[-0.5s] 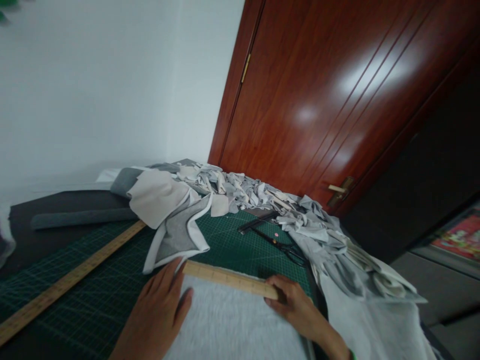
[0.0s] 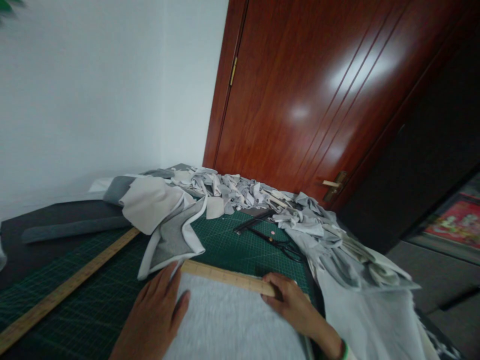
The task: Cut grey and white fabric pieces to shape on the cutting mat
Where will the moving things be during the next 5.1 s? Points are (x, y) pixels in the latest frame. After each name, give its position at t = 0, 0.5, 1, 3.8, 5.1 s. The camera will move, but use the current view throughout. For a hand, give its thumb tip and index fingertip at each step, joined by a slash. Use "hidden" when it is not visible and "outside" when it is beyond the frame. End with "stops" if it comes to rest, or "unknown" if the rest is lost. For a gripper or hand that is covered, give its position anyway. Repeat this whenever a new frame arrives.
short wooden ruler: (235, 280) (244, 292) (246, 289) (241, 287) (242, 288)
left hand: (188, 294)/(184, 272) (180, 290)/(184, 268) (184, 294)/(194, 267) (228, 321)/(245, 287) (232, 323)/(246, 290)

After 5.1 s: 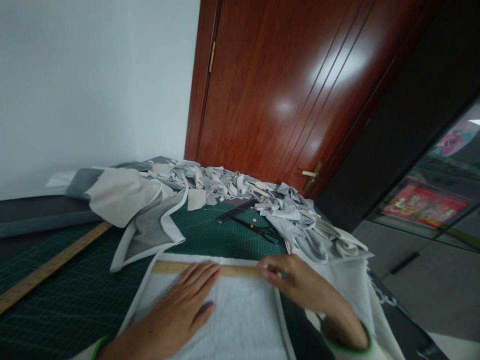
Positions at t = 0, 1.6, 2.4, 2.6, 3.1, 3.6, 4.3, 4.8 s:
small pink tailor's chalk: (254, 220) hidden (197, 250) (189, 259) (176, 260) (179, 258) (175, 257) (170, 255)
left hand: (211, 303)/(224, 272) (208, 311)/(221, 280) (202, 309)/(219, 281) (205, 312)/(218, 278) (206, 313)/(219, 277) (201, 312)/(212, 282) (200, 308)/(208, 281) (198, 308)/(210, 277)
right hand: (264, 271)/(257, 271) (252, 222)/(252, 223) (198, 257)/(205, 256) (193, 263)/(198, 262) (182, 266)/(182, 266) (185, 266)/(185, 267) (183, 262)/(179, 265) (177, 259)/(173, 263)

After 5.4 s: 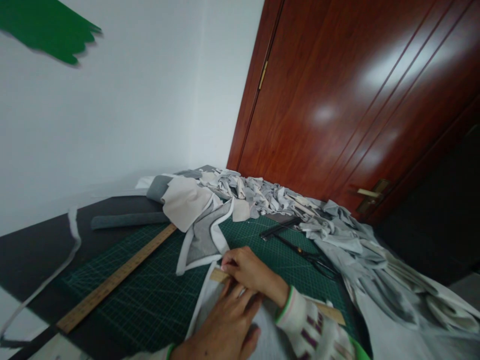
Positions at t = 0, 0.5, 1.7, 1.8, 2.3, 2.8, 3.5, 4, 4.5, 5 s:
short wooden ruler: (273, 294) (273, 294) (275, 292) (276, 291) (279, 291) (281, 292) (275, 309) stops
small pink tailor's chalk: (223, 267) hidden hidden hidden hidden hidden hidden hidden (298, 240) (300, 240)
left hand: (252, 329)/(265, 300) (250, 327)/(264, 300) (252, 322)/(267, 301) (253, 322)/(267, 300) (252, 321)/(267, 299) (251, 317)/(266, 294) stops
right hand: (224, 268)/(219, 273) (227, 268)/(222, 273) (288, 282)/(282, 289) (295, 286)/(286, 290) (321, 296)/(307, 296) (335, 284)/(336, 294) (309, 270)/(308, 275) (296, 246)/(297, 250) (297, 239)/(300, 243) (301, 237)/(305, 242)

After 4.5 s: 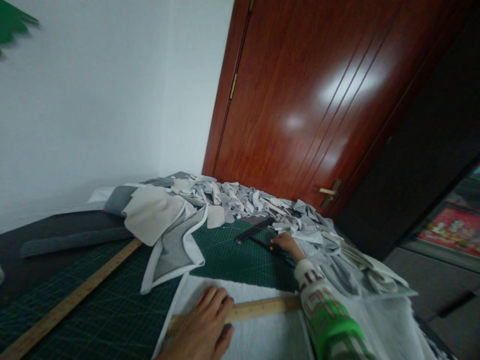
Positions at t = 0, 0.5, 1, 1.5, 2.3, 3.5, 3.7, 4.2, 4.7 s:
short wooden ruler: (240, 311) (239, 311) (240, 313) (261, 298) (276, 229) (304, 246) stops
light grey rectangular fabric piece: (244, 334) (244, 334) (244, 334) (244, 334) (244, 334) (244, 334) (244, 334) outside outside
black tailor's scissors: (269, 247) (269, 247) (269, 247) (269, 247) (269, 247) (282, 259) (300, 264) (297, 274) (305, 300)
left hand: (225, 325)/(236, 310) (224, 325)/(235, 309) (224, 326)/(236, 313) (221, 307)/(236, 279) (220, 309)/(234, 287) (229, 307)/(233, 286) (219, 296)/(215, 273) (191, 296)/(192, 275) (200, 266)/(205, 264)
right hand: (271, 240)/(274, 244) (274, 238)/(278, 242) (275, 325)/(271, 304) (285, 302)/(287, 305) (285, 236)/(287, 232) (297, 275)/(299, 272) (307, 287)/(312, 297) (291, 295)/(301, 304) (304, 328)/(316, 341)

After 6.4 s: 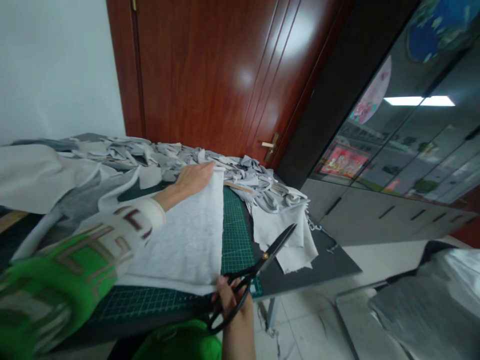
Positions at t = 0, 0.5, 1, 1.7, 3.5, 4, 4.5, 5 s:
light grey rectangular fabric piece: (176, 238) (184, 246) (173, 232) (166, 245) (172, 244) (175, 246) (178, 249) (178, 250)
black tailor's scissors: (265, 257) (308, 273) (298, 248) (242, 212) hidden (268, 261) (279, 262) (285, 273)
left hand: (213, 169)/(209, 169) (230, 206)/(231, 198) (204, 251)/(216, 234) (216, 319)/(231, 296) (212, 309)/(224, 334) (222, 308)/(232, 334) (235, 320)/(247, 340) (257, 303)/(257, 302)
right hand: (211, 270)/(210, 286) (268, 297)/(264, 316) (262, 271)/(262, 276) (221, 239)/(227, 255) unknown

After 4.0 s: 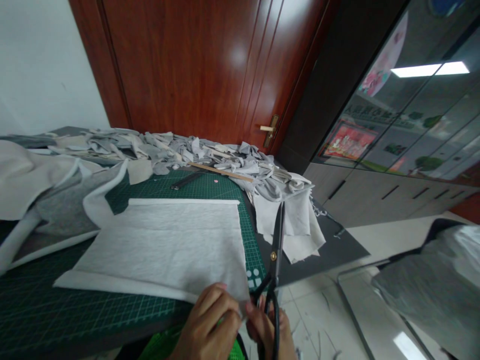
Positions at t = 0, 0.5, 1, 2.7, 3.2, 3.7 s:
black tailor's scissors: (274, 256) (285, 256) (292, 266) hidden hidden (289, 323)
left hand: (226, 311)/(239, 338) (242, 322)/(255, 338) (264, 303)/(264, 298) (271, 284)/(266, 286) (276, 285)/(271, 289) (276, 288)/(271, 289)
right hand: (243, 303)/(248, 330) (252, 303)/(253, 312) (261, 305)/(264, 308) unknown

